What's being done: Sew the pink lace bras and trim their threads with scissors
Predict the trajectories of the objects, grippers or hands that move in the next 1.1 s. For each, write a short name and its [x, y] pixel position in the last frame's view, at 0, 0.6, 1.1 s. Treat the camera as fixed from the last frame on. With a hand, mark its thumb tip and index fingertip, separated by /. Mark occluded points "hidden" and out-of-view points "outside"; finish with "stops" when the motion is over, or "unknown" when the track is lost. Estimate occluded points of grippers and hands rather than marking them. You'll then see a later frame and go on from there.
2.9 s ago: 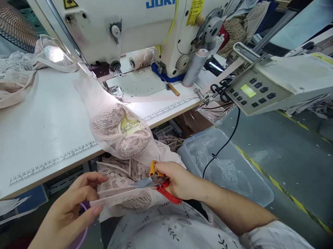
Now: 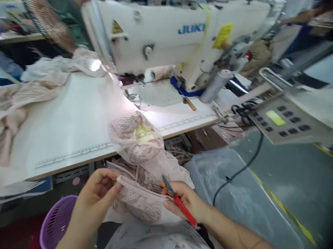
red and orange scissors: [176, 199] [176, 193] [168, 209]
pink lace bra: [143, 204] [141, 211] [121, 247]
left hand: [120, 182]/[112, 179] [120, 187]/[122, 193] [91, 214]/[88, 229]
right hand: [161, 207]/[171, 202] [164, 204]/[162, 200] [152, 235]/[152, 223]

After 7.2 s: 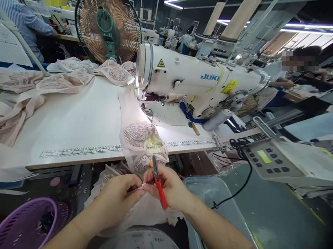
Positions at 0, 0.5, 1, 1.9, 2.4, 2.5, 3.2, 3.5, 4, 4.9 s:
red and orange scissors: [158, 183] [156, 178] [156, 187] [157, 200] [157, 195] [150, 190] [143, 215] [145, 211] [145, 208] [148, 209]
pink lace bra: [138, 211] [136, 210] [127, 212] [122, 215] [128, 210] [130, 210] [115, 211] [115, 211] [128, 220] [131, 219]
left hand: [142, 189]/[135, 198] [141, 188]/[132, 198] [134, 185]/[127, 194] [135, 189]/[126, 193] [131, 188]/[120, 199] [127, 190]/[118, 201] [101, 190]/[96, 196] [100, 191]/[97, 192] [135, 206]/[131, 212] [131, 206]/[133, 212]

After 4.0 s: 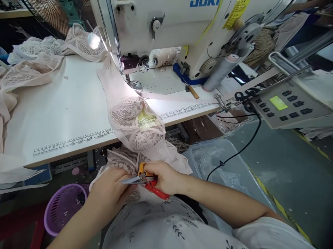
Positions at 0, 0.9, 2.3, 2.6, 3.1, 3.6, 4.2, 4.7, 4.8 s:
red and orange scissors: [146, 181] [149, 181] [181, 171] [175, 166] [175, 166] [174, 161] stops
pink lace bra: [130, 194] [133, 192] [131, 190] [132, 184] [144, 184] [147, 182] [140, 182] [132, 185] [132, 186]
left hand: [135, 181]/[133, 186] [131, 182]/[135, 186] [117, 175]/[110, 183] [123, 168]/[119, 174] [154, 168]/[157, 166] [162, 163]/[158, 169] [134, 170]/[133, 169] [122, 170]/[121, 170] [121, 170]/[121, 171]
right hand: [144, 187]/[146, 184] [150, 189]/[155, 179] [172, 171]/[179, 170] [169, 166]/[175, 167] [169, 167]/[174, 167] [166, 166]/[172, 163] [171, 162]/[173, 160] [169, 159]/[173, 161] [168, 160]/[172, 161]

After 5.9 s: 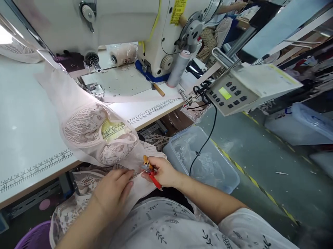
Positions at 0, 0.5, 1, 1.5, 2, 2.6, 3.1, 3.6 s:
red and orange scissors: [149, 171] [149, 169] [158, 184] [155, 179] [153, 188] [154, 189] [150, 190] [152, 185]
pink lace bra: [120, 207] [129, 205] [128, 208] [124, 213] [119, 210] [117, 213] [120, 212] [124, 214]
left hand: [128, 182]/[132, 178] [143, 178]/[143, 182] [134, 188]/[132, 197] [127, 191]/[120, 205] [119, 186]/[114, 198] [118, 187]/[114, 197] [121, 186]/[118, 196] [124, 188]/[124, 196]
right hand: [140, 178]/[147, 173] [142, 177]/[148, 172] [157, 193]/[158, 182] [153, 189]/[155, 181] [153, 193]/[153, 186] [153, 197]/[156, 189] [150, 199]/[155, 190] [144, 205]/[158, 182]

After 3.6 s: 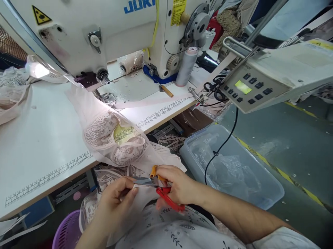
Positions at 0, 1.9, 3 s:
red and orange scissors: [160, 187] [175, 181] [159, 209]
pink lace bra: [134, 211] [123, 204] [120, 221]
left hand: [134, 187]/[135, 195] [103, 248]/[121, 234] unknown
right hand: [152, 205]/[167, 185] [174, 179]/[168, 180] [159, 205]/[151, 208]

